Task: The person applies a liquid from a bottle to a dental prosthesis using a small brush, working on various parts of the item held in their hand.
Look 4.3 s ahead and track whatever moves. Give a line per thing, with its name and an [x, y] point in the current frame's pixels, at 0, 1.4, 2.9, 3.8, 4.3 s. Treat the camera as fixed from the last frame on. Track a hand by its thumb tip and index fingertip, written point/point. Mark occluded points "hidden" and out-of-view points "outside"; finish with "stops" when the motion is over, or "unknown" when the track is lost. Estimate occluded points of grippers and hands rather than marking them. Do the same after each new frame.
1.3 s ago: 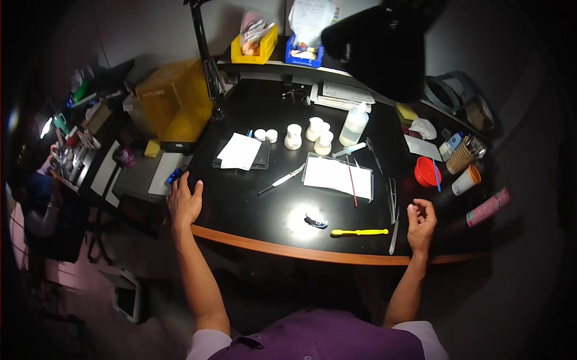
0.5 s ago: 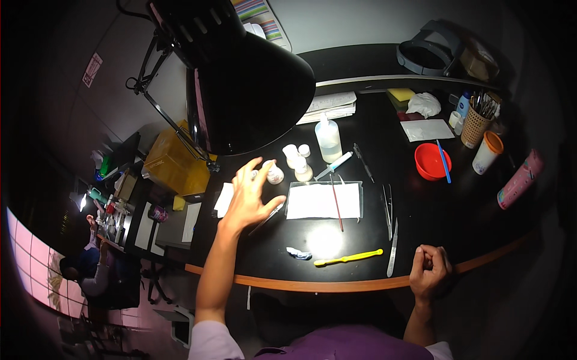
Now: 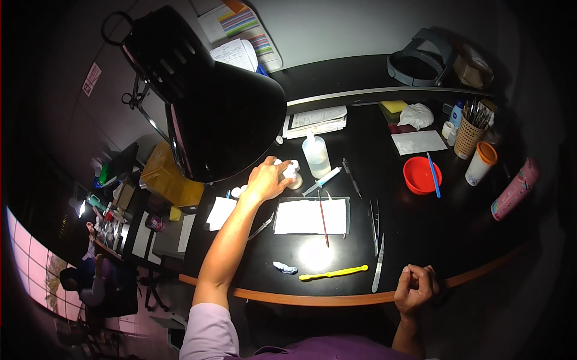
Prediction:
white-lidded jar of beige powder: [293, 177] [296, 165] stops
left hand: [293, 182]/[289, 163] [307, 153]/[292, 153] [219, 261]/[218, 279] [224, 255]/[219, 273] [221, 253]/[215, 270]
right hand: [410, 267]/[410, 270] [410, 267]/[410, 270] outside outside unknown

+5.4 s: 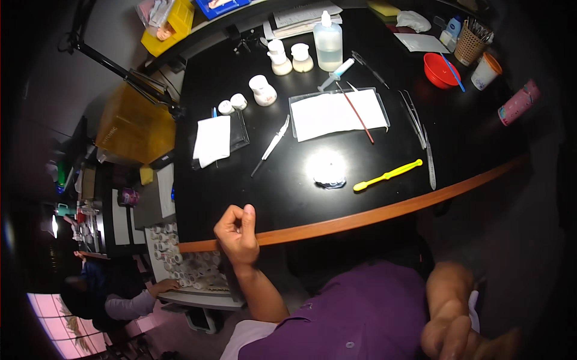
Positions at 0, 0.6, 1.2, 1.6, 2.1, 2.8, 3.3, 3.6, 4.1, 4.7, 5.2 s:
left hand: [248, 205]/[245, 228] [223, 208]/[238, 225] [241, 209]/[246, 215] [227, 212]/[239, 224] [236, 203]/[244, 211] [251, 205]/[244, 200] [249, 204]/[248, 204] [250, 204]/[247, 204] [248, 205]/[246, 206] [243, 195]/[247, 198] [238, 199]/[243, 219]
right hand: outside [511, 265]/[503, 258] [436, 156]/[441, 170] [435, 159]/[442, 171] [436, 161]/[442, 172] [437, 161]/[443, 172] [438, 160]/[445, 172] [438, 160]/[444, 172] [436, 160]/[443, 172] [474, 135]/[478, 139] [496, 101]/[516, 114]

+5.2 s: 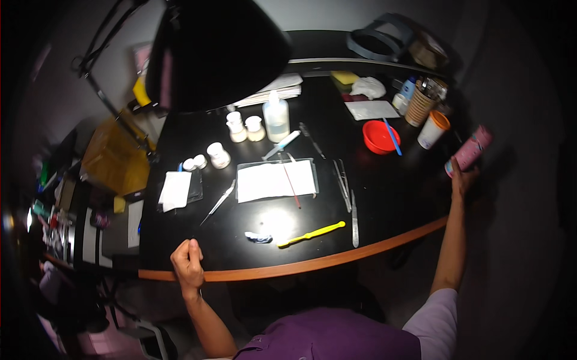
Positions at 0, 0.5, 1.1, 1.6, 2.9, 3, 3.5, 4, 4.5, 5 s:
pink patterned flask: [468, 153] [471, 169] [401, 303] [308, 316] [378, 353] outside hidden hidden hidden [406, 292]
pink flask cap: [483, 135] [499, 162] [433, 292] [287, 343] [261, 286] [253, 287] [261, 286] [258, 280] [253, 276] [267, 272]
left hand: [193, 239]/[196, 257] [223, 272]/[229, 278] outside [331, 304]/[331, 298] [248, 269]/[258, 258] [241, 267]/[252, 257] [255, 257]/[266, 251] [259, 249]/[269, 243] [248, 254]/[260, 244] [254, 280]/[247, 248]
right hand: [452, 156]/[475, 165] [459, 168]/[465, 161] [400, 329]/[394, 282] [303, 300]/[307, 275] [347, 342]/[354, 307] [336, 334]/[359, 327] outside unknown

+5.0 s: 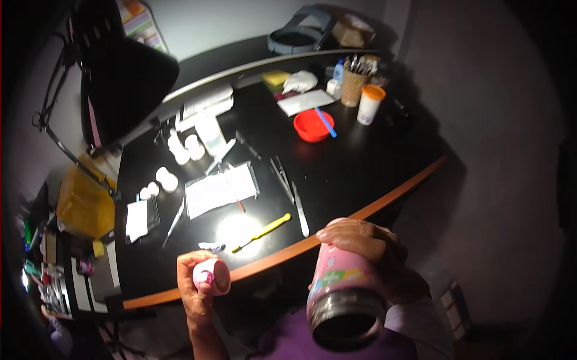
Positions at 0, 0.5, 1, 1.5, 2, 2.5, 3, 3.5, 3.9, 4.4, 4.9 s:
pink patterned flask: [345, 279] [313, 294] [309, 301] [340, 334] [423, 201] [430, 130] [421, 127] stops
pink flask cap: [212, 277] [293, 290] [288, 304] [334, 338] [455, 174] [446, 106] [434, 103] stops
left hand: [207, 287]/[203, 259] [333, 309]/[319, 269] [296, 328]/[327, 305] [342, 348]/[363, 336] [254, 275]/[241, 287] [204, 264]/[202, 283] [212, 258]/[202, 267] [198, 194]/[189, 204] [214, 245]/[213, 230] [219, 259]/[218, 238] [219, 251]/[220, 237]
right hand: [325, 277]/[332, 240] [314, 299]/[322, 271] [306, 307]/[304, 287] [342, 329]/[323, 311] [433, 225]/[418, 180] [422, 120]/[433, 114] [439, 129]/[451, 131] [269, 153]/[269, 152] [265, 199]/[265, 198] [294, 162]/[300, 158] [322, 204]/[311, 203]

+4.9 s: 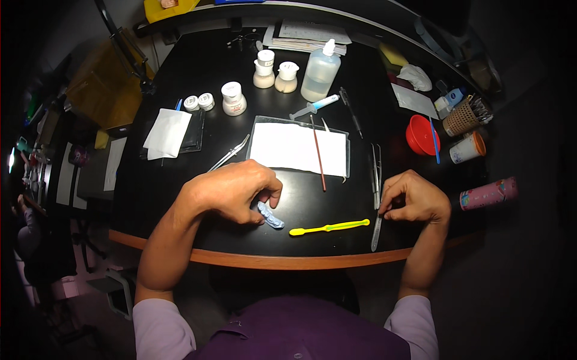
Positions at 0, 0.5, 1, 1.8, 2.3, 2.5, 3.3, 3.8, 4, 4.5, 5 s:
pale blue dental model: [270, 216] [281, 206] [286, 195] [291, 164] [290, 170] [292, 171] [295, 174] stops
metal scalpel: [377, 227] [377, 228] [383, 231] [349, 195] [348, 193] [348, 199] [347, 201] [346, 202] [346, 202] [348, 205] [346, 207]
left hand: [259, 220]/[268, 204] [274, 213]/[271, 200] [278, 197]/[277, 184] [293, 173]/[281, 169] [289, 181]/[282, 175] [288, 181]/[281, 176] [287, 184]/[280, 180] [286, 184]/[281, 180] [288, 184]/[283, 177] [289, 187]/[283, 178] [288, 184]/[293, 170]
right hand: [390, 218]/[381, 211] [388, 221]/[380, 211] [394, 226]/[397, 220] [332, 183]/[345, 179] [320, 185]/[328, 180] [321, 189]/[327, 184] [318, 189]/[323, 186] stops

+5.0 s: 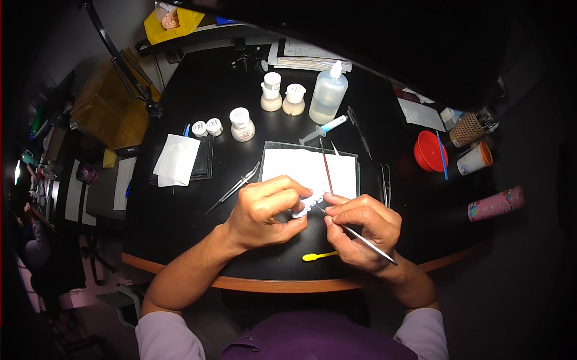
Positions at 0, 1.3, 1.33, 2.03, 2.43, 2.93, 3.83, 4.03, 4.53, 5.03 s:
left hand: [300, 211]/[306, 199] [301, 214]/[299, 205] [302, 214]/[298, 206] [306, 214]/[296, 207] [304, 214]/[294, 208] [303, 215]/[293, 209] [304, 217]/[294, 210] [303, 217]/[294, 210] [307, 216]/[292, 213] [309, 218]/[293, 216]

